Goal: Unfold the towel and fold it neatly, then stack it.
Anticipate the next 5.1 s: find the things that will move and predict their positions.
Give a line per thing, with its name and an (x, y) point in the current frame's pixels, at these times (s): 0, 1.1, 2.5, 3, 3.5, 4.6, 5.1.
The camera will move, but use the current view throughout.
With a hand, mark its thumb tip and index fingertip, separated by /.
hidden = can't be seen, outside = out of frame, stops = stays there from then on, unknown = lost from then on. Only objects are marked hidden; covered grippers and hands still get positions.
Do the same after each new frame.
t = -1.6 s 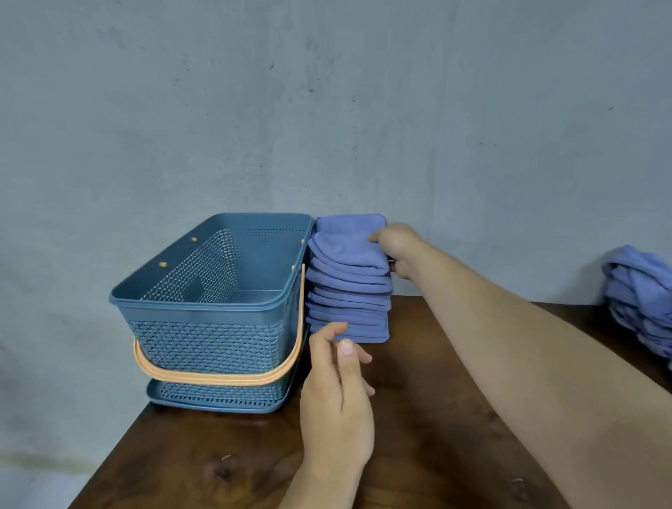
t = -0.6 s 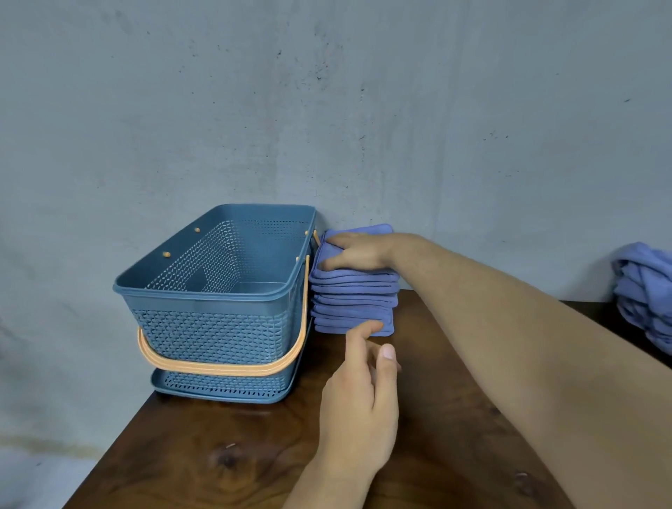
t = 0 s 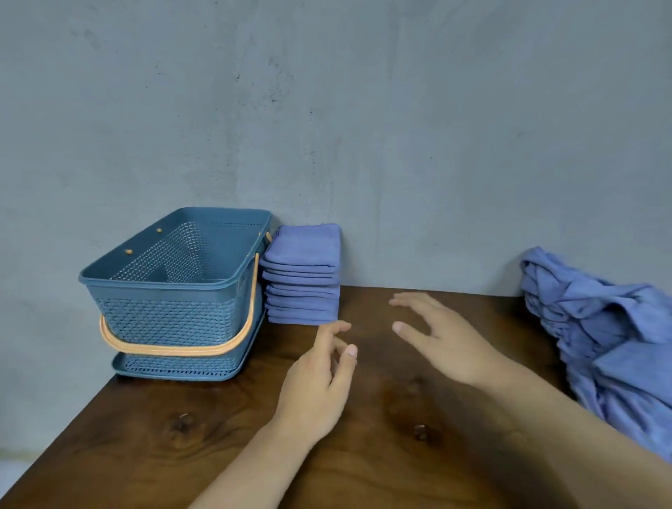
blue Yoga Fitness towel: hidden (662, 341) (496, 436) (505, 473) (501, 474) (495, 466) (487, 434)
left hand: (355, 347)/(354, 327) (653, 333)/(645, 300) (459, 375)/(459, 378) (488, 417)/(499, 439) (435, 398)/(429, 391) (459, 413)/(433, 370) (435, 386)/(423, 391)
right hand: (399, 323)/(391, 301) outside (496, 402)/(463, 370) (501, 373)/(504, 360) (493, 382)/(496, 384) (484, 419)/(497, 419) (497, 380)/(483, 360)

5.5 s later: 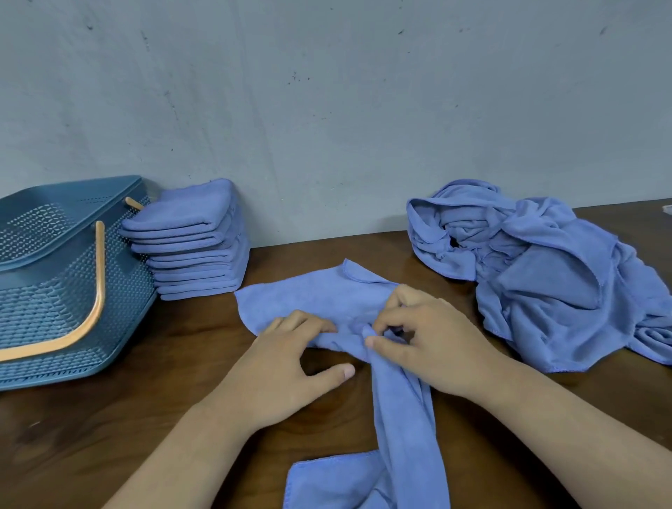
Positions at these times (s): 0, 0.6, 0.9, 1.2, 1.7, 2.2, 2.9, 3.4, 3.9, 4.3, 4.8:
blue Yoga Fitness towel: (386, 373) (379, 372) (376, 374) (374, 375) (368, 377) (357, 375) (354, 355) (349, 367) (342, 379) (348, 389) (335, 389)
left hand: (349, 369)/(339, 335) (262, 313)/(252, 299) (319, 322)/(281, 332) (316, 324)/(277, 343) (286, 320)/(268, 325) (259, 343)/(258, 332) (254, 301)/(260, 296) (261, 318)/(252, 350) (287, 431)/(256, 461) (229, 483)/(257, 459) (219, 500)/(265, 476)
right hand: (369, 337)/(381, 340) (428, 312)/(454, 320) (425, 346)/(375, 314) (387, 317)/(381, 319) (410, 317)/(437, 329) (416, 309)/(411, 283) (376, 262)/(384, 244) (425, 340)/(418, 321) (439, 463)/(466, 454) (486, 422)/(503, 456) (454, 404)/(432, 398)

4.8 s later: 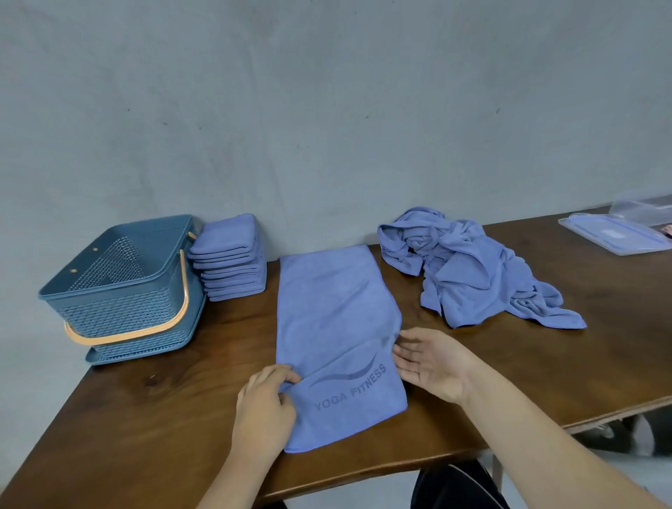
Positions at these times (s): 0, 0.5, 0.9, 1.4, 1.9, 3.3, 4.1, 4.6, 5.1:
blue Yoga Fitness towel: (336, 338) (341, 338) (346, 340) (348, 336) (349, 339) (338, 328) (346, 370) (345, 358) (346, 358)
left hand: (276, 401)/(301, 386) (276, 402)/(300, 387) (271, 431)/(301, 416) (289, 428)/(299, 421) (275, 410)/(276, 413) (338, 342)/(327, 313) (334, 360)/(332, 343) (319, 322)/(300, 298) (301, 315)/(282, 295)
right hand: (396, 337)/(388, 341) (391, 336)/(401, 346) (448, 368)/(422, 355) (452, 394)/(433, 366) (446, 393)/(458, 402) (346, 339)/(344, 309) (354, 366)/(348, 343) (362, 315)/(356, 290) (366, 312)/(366, 287)

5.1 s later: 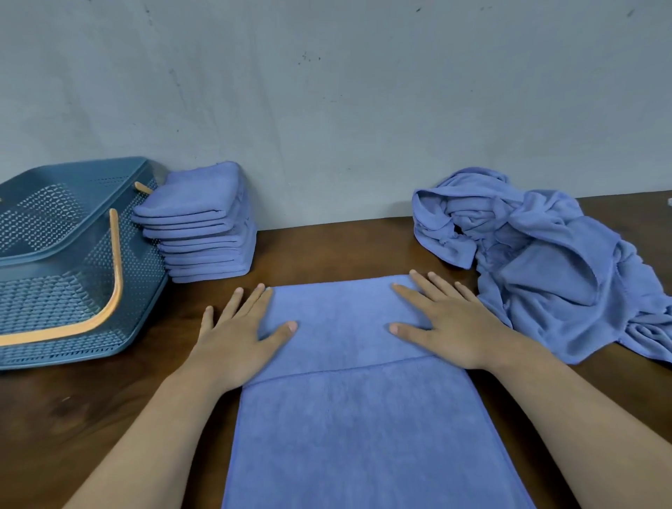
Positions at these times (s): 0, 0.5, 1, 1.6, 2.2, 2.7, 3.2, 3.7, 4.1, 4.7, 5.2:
blue Yoga Fitness towel: (357, 388) (358, 403) (357, 391) (359, 386) (353, 377) (354, 381) (355, 373) (354, 373) (355, 375) (354, 367) (349, 376)
left hand: (295, 319)/(271, 283) (316, 383)/(313, 371) (294, 298)/(289, 315) (275, 347)/(294, 326) (279, 328)/(280, 296) (275, 312)/(280, 294) (281, 308)/(276, 275) (271, 317)/(273, 301) (270, 303)/(272, 304) (271, 293)/(268, 274) (238, 303)/(242, 283)
right hand: (392, 322)/(393, 280) (398, 373)/(397, 359) (386, 305)/(396, 296) (414, 329)/(405, 319) (405, 313)/(395, 306) (405, 313)/(398, 315) (418, 302)/(406, 293) (417, 303)/(407, 293) (416, 303)/(409, 293) (418, 301)/(410, 289) (396, 312)/(386, 283)

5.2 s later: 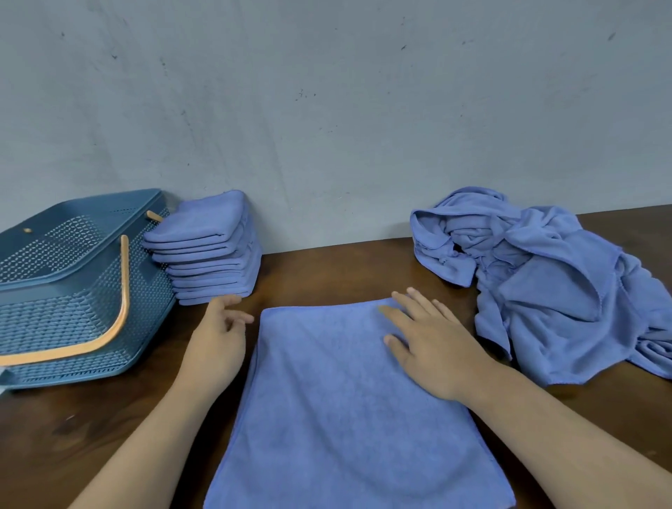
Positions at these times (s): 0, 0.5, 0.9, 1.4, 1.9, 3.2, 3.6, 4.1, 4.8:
blue Yoga Fitness towel: (344, 397) (349, 406) (353, 410) (353, 407) (354, 396) (342, 407) stops
left hand: (237, 324)/(242, 303) (267, 368)/(244, 389) (268, 373)/(240, 397) (261, 359)/(252, 357) (291, 328)/(287, 302) (312, 423)/(313, 377) (317, 460)/(306, 386) (334, 401)/(317, 344) (328, 421)/(316, 365)
right hand: (392, 331)/(383, 302) (387, 332)/(386, 300) (386, 333)/(386, 300) (387, 334)/(385, 301) (373, 347)/(375, 303) (351, 424)/(355, 365) (384, 449)/(396, 369) (393, 402)/(402, 338) (369, 357)/(376, 311)

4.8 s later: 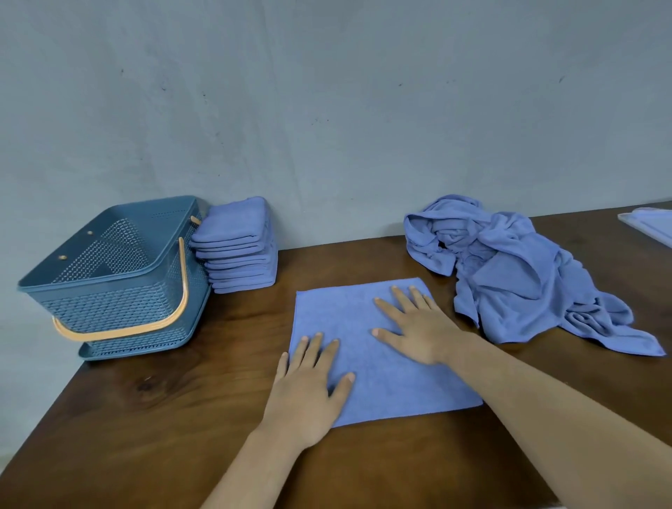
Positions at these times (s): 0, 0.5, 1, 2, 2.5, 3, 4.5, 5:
blue Yoga Fitness towel: (372, 346) (372, 346) (375, 354) (382, 351) (373, 311) (371, 315) (368, 317) (372, 321)
left hand: (349, 370)/(337, 334) (386, 428)/(386, 398) (381, 409)/(376, 413) (303, 397)/(316, 392) (304, 283)/(311, 291) (302, 310)/(316, 299) (366, 324)/(367, 305) (373, 321)/(362, 292)
right hand: (375, 328)/(378, 295) (394, 387)/(386, 345) (393, 410)/(388, 397) (471, 387)/(459, 379) (431, 275)/(443, 295) (437, 300)/(421, 290) (375, 326)/(370, 296) (379, 343)/(383, 295)

